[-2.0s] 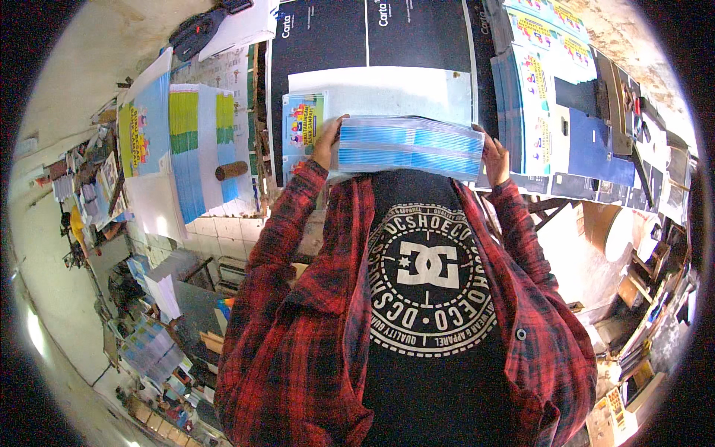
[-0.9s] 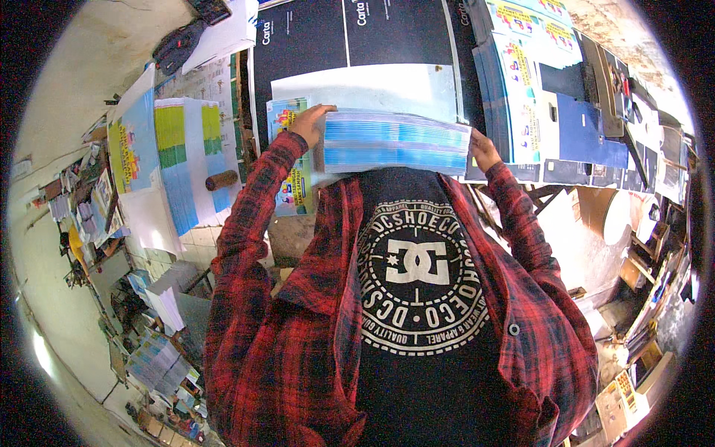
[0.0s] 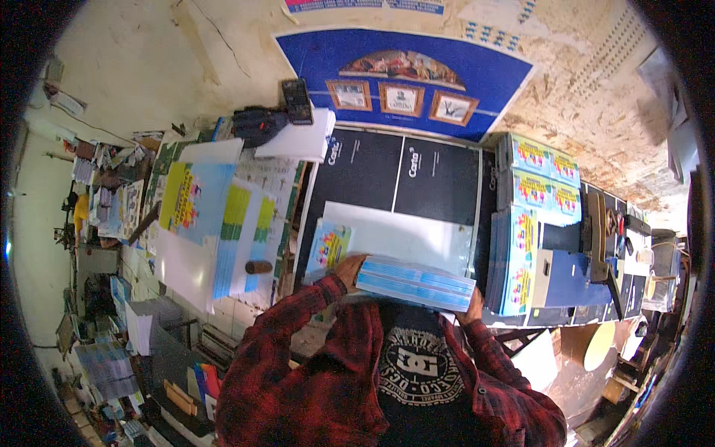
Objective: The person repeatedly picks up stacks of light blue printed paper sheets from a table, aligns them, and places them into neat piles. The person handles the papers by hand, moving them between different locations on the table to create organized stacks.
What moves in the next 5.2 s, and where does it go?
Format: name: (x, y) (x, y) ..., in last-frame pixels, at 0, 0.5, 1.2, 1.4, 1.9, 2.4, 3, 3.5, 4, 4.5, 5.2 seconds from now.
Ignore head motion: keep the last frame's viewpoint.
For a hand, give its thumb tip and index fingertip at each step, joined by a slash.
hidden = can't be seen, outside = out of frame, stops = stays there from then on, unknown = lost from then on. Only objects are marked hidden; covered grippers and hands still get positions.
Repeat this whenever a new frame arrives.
thick stack of light blue printed booklets: (416, 284) (402, 173) (395, 144) (392, 143) (393, 142) (391, 139) (390, 132) stops
thick stack of light blue printed booklets: (514, 261) (514, 261) (514, 261) (514, 261) (514, 261) (514, 261) (514, 261) (514, 261) (507, 261) (500, 269) (442, 273)
left hand: (368, 284)/(369, 254) (359, 159)/(351, 166) (321, 155)/(336, 160) (328, 161)/(344, 171) (329, 152)/(347, 147) (323, 136)/(335, 137) (330, 129)/(326, 131) (453, 232)/(451, 241) (507, 266)/(492, 264) (497, 280)/(490, 274) (433, 291)/(438, 244)
right hand: (447, 305)/(464, 282) (436, 175)/(443, 188) (439, 137)/(437, 151) (476, 153)/(450, 156) (457, 171)/(425, 171) (462, 152)/(437, 159) (445, 140)/(442, 144) (537, 262)/(538, 265) (521, 262)/(509, 269) (507, 276)/(505, 263) (463, 264)/(484, 236)

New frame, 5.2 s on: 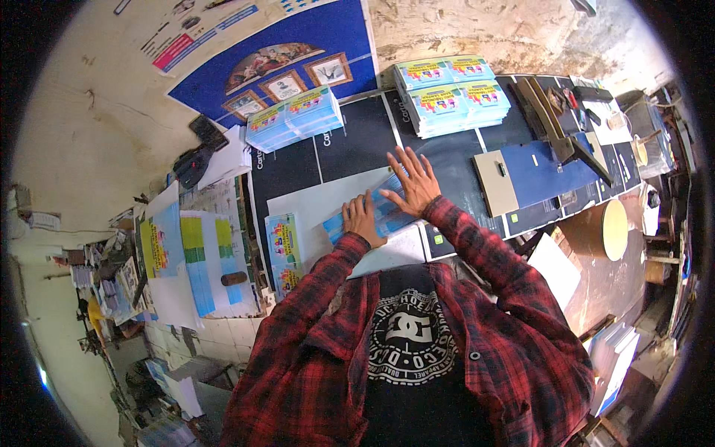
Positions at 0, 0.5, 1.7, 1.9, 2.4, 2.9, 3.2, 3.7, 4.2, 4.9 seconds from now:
thick stack of light blue printed booklets: (374, 215) (383, 214) (387, 223) (383, 228) (385, 230) (385, 235) (385, 234) (386, 228) stops
left hand: (385, 237)/(366, 191) (385, 237)/(371, 201) (332, 219)/(330, 206) (341, 234)/(328, 217) (328, 231)/(330, 216) (335, 268)/(329, 223) (344, 262)/(329, 223) (346, 246)/(332, 223) (353, 249)/(339, 220) (341, 260)/(327, 220)
right hand: (387, 197)/(395, 162) (420, 224)/(401, 184) (445, 179)/(427, 182) (448, 189)/(427, 188) (445, 201)/(434, 192) (450, 246)/(436, 201) (433, 248)/(436, 198) (435, 233)/(434, 206) (431, 231)/(428, 203) (426, 228)/(426, 204)

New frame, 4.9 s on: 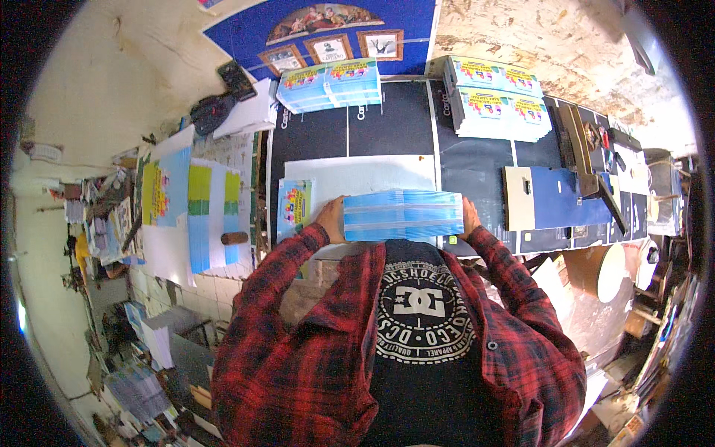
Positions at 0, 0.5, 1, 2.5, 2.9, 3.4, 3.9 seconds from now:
thick stack of light blue printed booklets: (402, 216) (403, 215) (404, 215) (389, 176) (351, 156) (336, 139) (331, 128)
left hand: (353, 238)/(346, 195) (351, 237)/(347, 195) (353, 242)/(353, 195) (391, 207)/(367, 191) (369, 170)/(364, 168) (353, 144)/(347, 148) (350, 130)/(347, 136)
right hand: (444, 225)/(449, 201) (447, 226)/(452, 197) (445, 226)/(450, 198) (383, 141)/(364, 128) (324, 147)/(313, 146) (389, 90)/(382, 65) (441, 156)/(442, 147)

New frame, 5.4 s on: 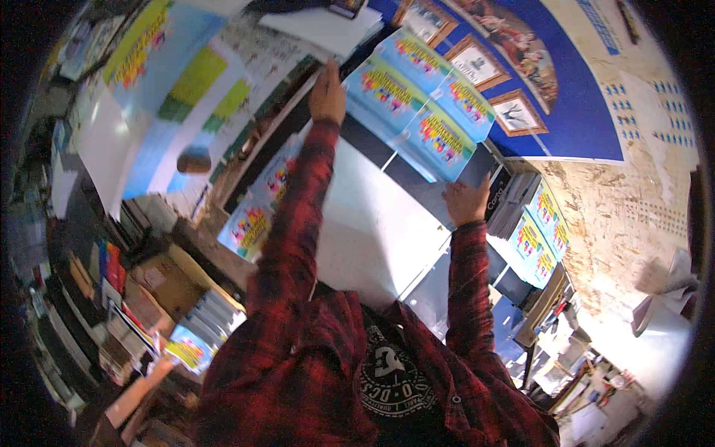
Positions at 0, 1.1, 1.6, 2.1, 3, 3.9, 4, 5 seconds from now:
thick stack of light blue printed booklets: (408, 118) (408, 118) (415, 112) (417, 116) (403, 118) (397, 127) (395, 127) (411, 117)
left hand: (342, 78)/(326, 63) (320, 106)/(340, 95) (378, 115)/(358, 93) (397, 125)/(364, 97) (364, 143)/(376, 140) (317, 73)/(320, 76) (321, 69)/(323, 74) (264, 182)/(251, 152)
right hand: (487, 174)/(451, 173) (421, 271)/(434, 265) (421, 268)/(437, 261) (419, 267)/(435, 262) (458, 229)/(425, 211) (471, 180)/(441, 165) (469, 176)/(438, 162) (455, 268)/(444, 260)

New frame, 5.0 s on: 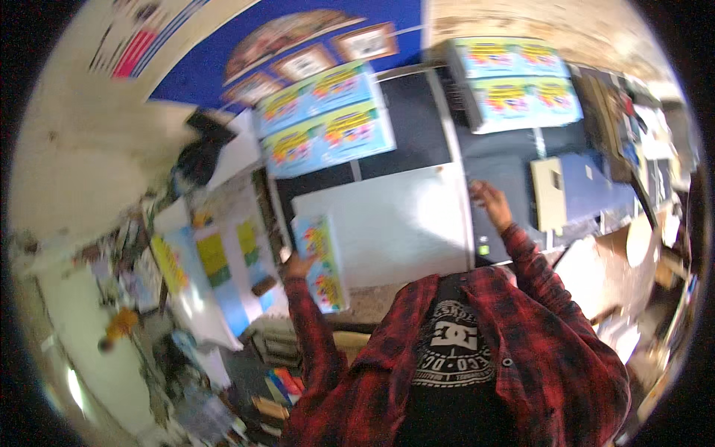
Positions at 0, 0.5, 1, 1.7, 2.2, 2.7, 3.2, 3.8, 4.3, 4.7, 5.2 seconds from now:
thin stack of light blue printed booklets: (321, 263) (374, 252) (511, 202) (513, 194) stops
thick stack of light blue printed booklets: (523, 103) (523, 103) (523, 103) (522, 100) (516, 103) (539, 116) (523, 187) (391, 251) (397, 244) (403, 257) (403, 249)
left hand: (317, 256)/(295, 247) (373, 245)/(359, 243) (504, 201)/(481, 201) (426, 291)/(412, 288) (437, 298)/(422, 293) (386, 284)/(373, 277) (330, 248)/(322, 235) (389, 276)/(355, 244) (383, 261)/(375, 221) (387, 266)/(382, 234) (378, 230)/(361, 221)
right hand: (478, 185)/(471, 186) (490, 224)/(487, 216) (530, 139)/(520, 141) (526, 106)/(518, 113) (519, 110)/(512, 108) (546, 126)/(537, 118) (534, 217)/(537, 191) (401, 249)/(389, 220) (437, 248)/(422, 210) (447, 259)/(427, 223) (422, 227)/(434, 206)

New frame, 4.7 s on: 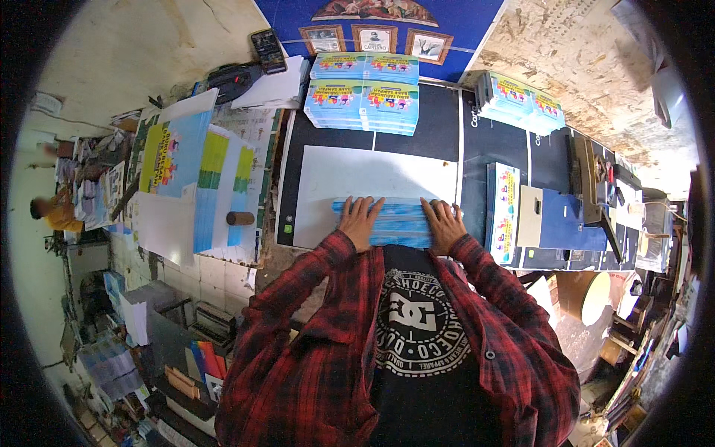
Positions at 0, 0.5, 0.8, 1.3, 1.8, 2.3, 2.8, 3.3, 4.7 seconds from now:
left hand: (373, 235)/(381, 199) (376, 196)/(360, 187) (322, 177)/(345, 174) (315, 195)/(341, 185) (351, 228)/(340, 196) (348, 243)/(337, 196) (353, 232)/(343, 191) (346, 236)/(342, 190) (428, 244)/(432, 199)
right hand: (431, 244)/(425, 199) (419, 204)/(431, 193) (471, 193)/(454, 186) (462, 214)/(452, 204) (466, 223)/(455, 206) (440, 260)/(452, 208) (442, 240)/(452, 208) (436, 241)/(458, 201) (436, 235)/(448, 212)

